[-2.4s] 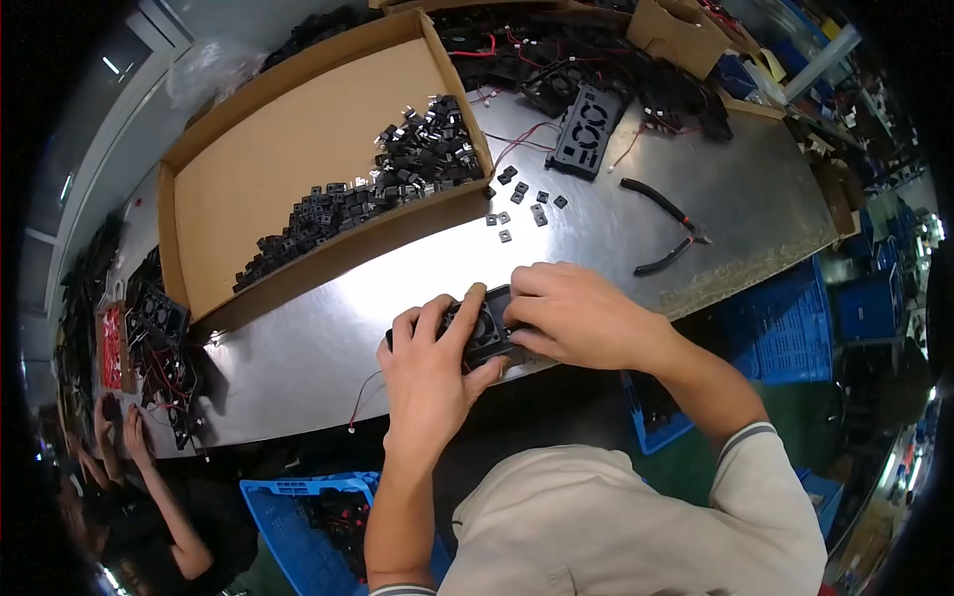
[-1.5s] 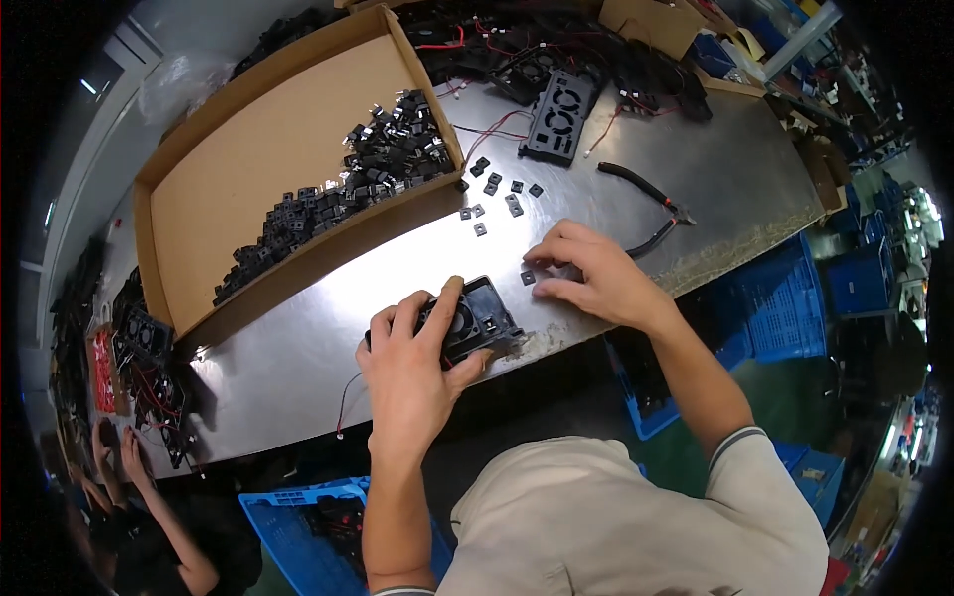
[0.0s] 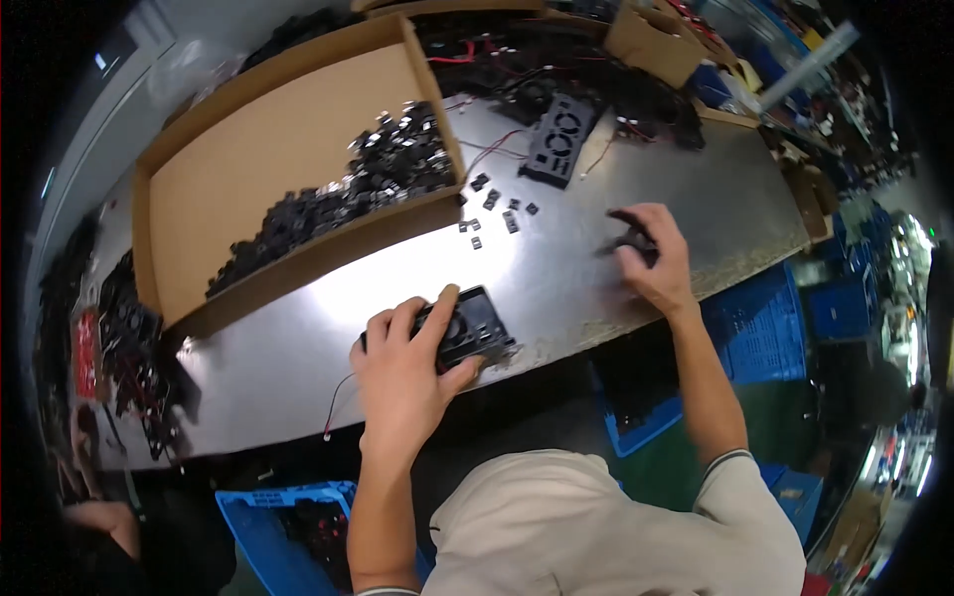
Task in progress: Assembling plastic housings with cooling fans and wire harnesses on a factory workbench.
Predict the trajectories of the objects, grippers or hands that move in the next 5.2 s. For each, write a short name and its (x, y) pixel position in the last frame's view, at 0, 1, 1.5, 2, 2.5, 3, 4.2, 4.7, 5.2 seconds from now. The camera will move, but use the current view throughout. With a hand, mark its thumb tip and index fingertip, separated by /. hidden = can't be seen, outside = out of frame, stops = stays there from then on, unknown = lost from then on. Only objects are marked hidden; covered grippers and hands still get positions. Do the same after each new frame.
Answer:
black plastic fan housing with wires: (444, 334) (433, 336) (436, 334) (436, 336) (438, 333) hidden (435, 332) (434, 306) (438, 334)
black-handled cutting pliers: (638, 241) (496, 323) (516, 316) (512, 318) (506, 320) (501, 320) (480, 328) (475, 322) (510, 307)
right hand: (615, 250)/(620, 207) (592, 279)/(468, 315) (625, 282)/(476, 268) (622, 278)/(482, 265) (618, 289)/(479, 266) (626, 295)/(479, 263) (597, 332)/(474, 297) (543, 316)/(453, 363) (628, 261)/(476, 254)

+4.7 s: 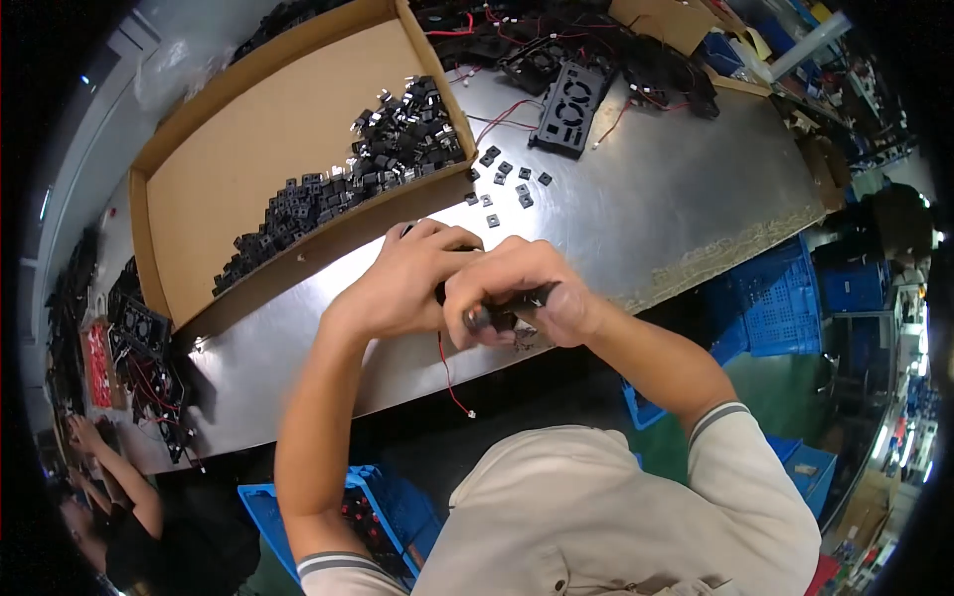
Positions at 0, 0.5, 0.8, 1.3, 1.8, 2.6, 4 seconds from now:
black plastic fan housing with wires: (452, 283) (458, 309) (455, 314) (455, 317) (457, 319) (459, 296) (448, 311)
black-handled cutting pliers: (504, 308) (534, 314) (520, 339) (470, 344) (462, 353) (475, 284) (532, 353)
left hand: (465, 328)/(485, 278) (491, 344)/(468, 271) (491, 343)/(468, 279) (489, 343)/(465, 297) (493, 342)/(467, 296) (469, 338)/(493, 270) (481, 340)/(457, 267)
right hand: (575, 300)/(475, 345) (661, 239)/(496, 229) (626, 256)/(481, 239) (590, 285)/(466, 244) (584, 292)/(468, 245) (623, 266)/(514, 353) (679, 381)/(524, 308)

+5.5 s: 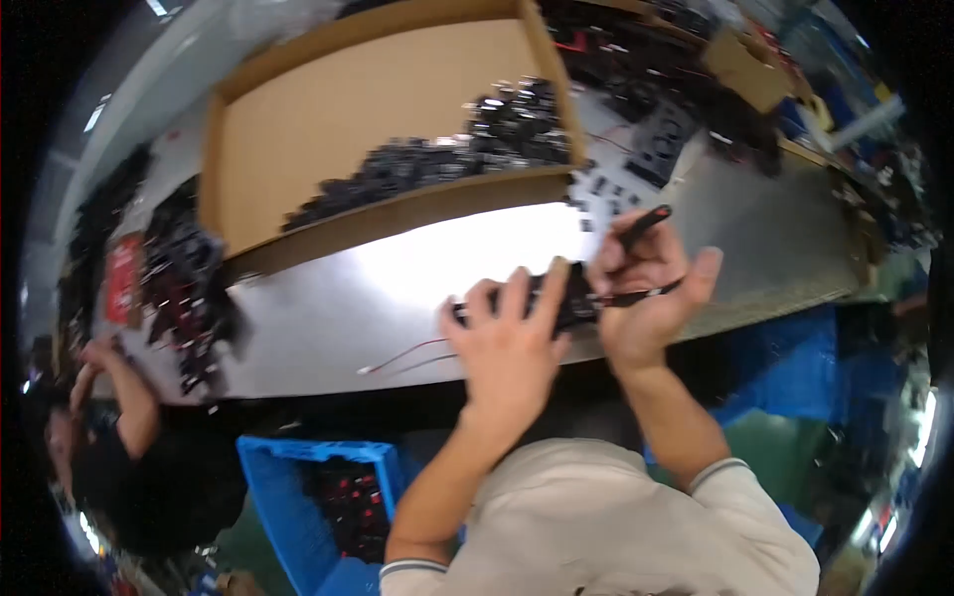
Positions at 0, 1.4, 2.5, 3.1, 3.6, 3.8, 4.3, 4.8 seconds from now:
black plastic fan housing with wires: (529, 304) (226, 306) stops
black-handled cutting pliers: (629, 273) (728, 243) (742, 243) stops
black plastic fan housing with wires: (660, 143) (681, 140) (508, 355) (521, 328) (526, 335) (518, 362) (571, 412) (529, 375)
left hand: (559, 340)/(559, 267) (652, 169)/(656, 112) (518, 384)/(488, 276) (533, 347)/(491, 267) (545, 376)/(496, 275) (543, 398)/(490, 297) (580, 446)/(556, 346) (556, 408)/(494, 309)
right hand: (728, 255)/(616, 224) (699, 259)/(704, 242) (604, 313)/(608, 270) (546, 337)/(539, 311) (589, 288)/(583, 272) (591, 215)/(588, 206) (488, 143)/(477, 132) (544, 188)/(541, 165)

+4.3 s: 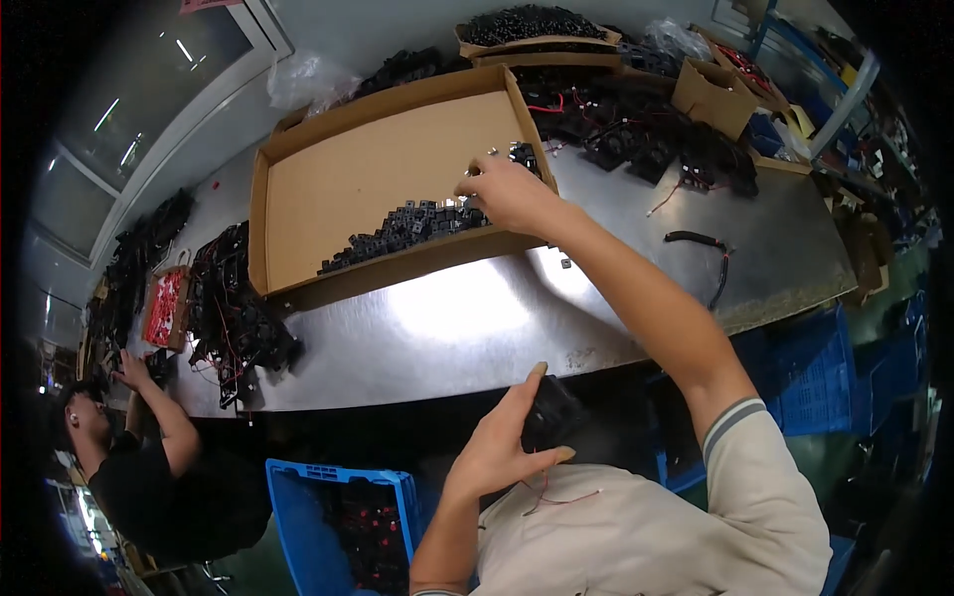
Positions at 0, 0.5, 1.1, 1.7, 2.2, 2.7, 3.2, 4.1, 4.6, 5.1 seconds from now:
black plastic fan housing with wires: (552, 417) (510, 382) (561, 483) (231, 229) (157, 267) (266, 260) (245, 235) (494, 347) (357, 298) (192, 251)
small black switch with metal pins: hidden (522, 216) (589, 305) (585, 297) stops
left hand: (567, 454)/(540, 364) (540, 416)/(481, 332) (532, 475)/(602, 449) (169, 252)/(227, 156) (119, 293)/(142, 206) (222, 268)/(254, 210) (193, 245)/(222, 191) (518, 356)/(462, 283) (293, 310)/(327, 227) (133, 276)/(165, 189)
right hand: (476, 201)/(468, 192) (519, 233)/(516, 215) (583, 313)/(580, 299) (434, 429)/(408, 404) (448, 427)/(392, 467) (413, 413)/(385, 376) (438, 464)/(407, 490) (516, 317)/(489, 329) (448, 424)/(423, 408) (426, 480)/(409, 499)

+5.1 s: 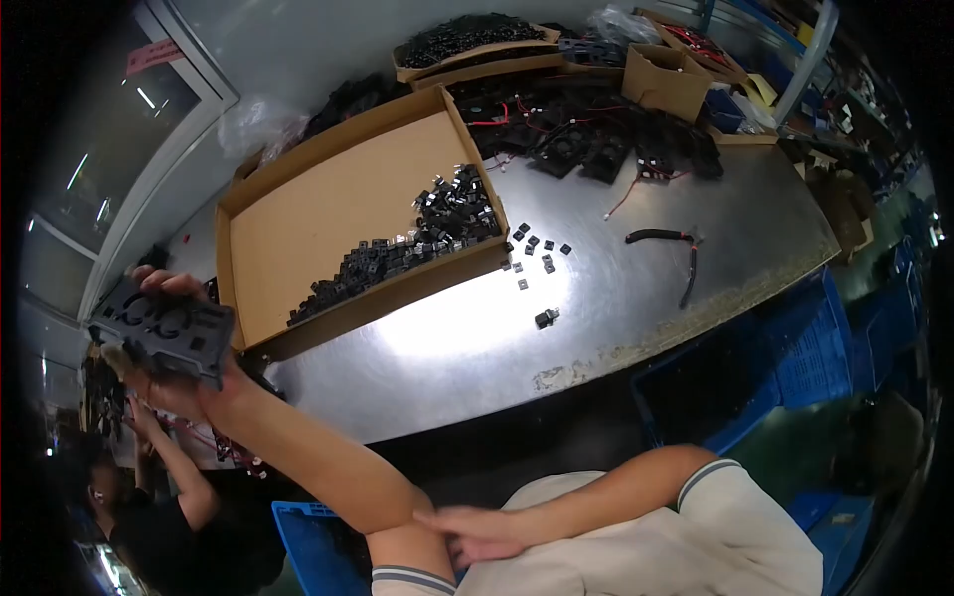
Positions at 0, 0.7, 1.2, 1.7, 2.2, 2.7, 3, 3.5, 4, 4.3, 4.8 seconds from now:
black plastic fan housing with wires: (164, 331) (424, 386) (448, 366) (470, 373) (464, 378) (473, 373) (481, 357) (475, 360) (472, 356) (478, 363) (477, 370)
small black switch with metal pins: (547, 317) (547, 317) (549, 312) (529, 323) (491, 353) (502, 354) (521, 349) (513, 347) (512, 349) hidden hidden
left hand: (117, 363)/(130, 275) (397, 398)/(380, 332) (483, 387)/(411, 324) (500, 398)/(438, 332) (473, 399)/(446, 346) (501, 400)/(469, 344) (499, 386)/(489, 340) (507, 384)/(468, 326) (506, 384)/(492, 339) (503, 388)/(488, 328) (501, 388)/(485, 346)
right hand: (417, 510)/(406, 528) (483, 374)/(463, 351) (553, 322)/(544, 297) (532, 328)/(524, 312) (500, 365)/(487, 341) (506, 368)/(500, 339) (535, 358)/(522, 339) (522, 349)/(514, 340) (522, 348)/(516, 338) (514, 348)/(501, 325) (444, 360)/(431, 341)

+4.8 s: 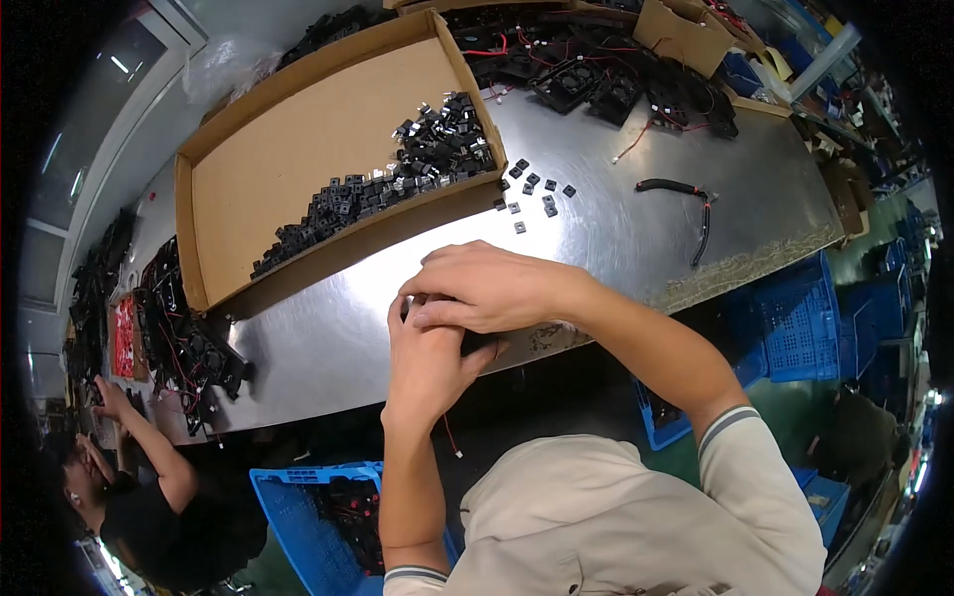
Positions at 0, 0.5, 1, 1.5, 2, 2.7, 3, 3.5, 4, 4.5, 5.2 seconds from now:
small black square clip: hidden hidden hidden hidden hidden hidden (522, 226) (550, 264) (548, 268) (525, 281) hidden
left hand: (493, 346)/(475, 297) (498, 335)/(483, 273) (497, 335)/(491, 269) (494, 339)/(485, 273) (490, 344)/(487, 277) (492, 343)/(484, 274) (496, 347)/(482, 280) (490, 344)/(481, 275) (486, 345)/(476, 297) (492, 342)/(481, 274) (499, 342)/(488, 275)
right hand: (429, 315)/(413, 292) (522, 301)/(521, 292) (530, 298)/(527, 289) (524, 306)/(522, 292) (523, 307)/(525, 297) (521, 304)/(521, 293) (518, 211)/(515, 200) (558, 264)/(557, 252) (458, 324)/(433, 280) (535, 288)/(531, 274) (524, 329)/(520, 308)

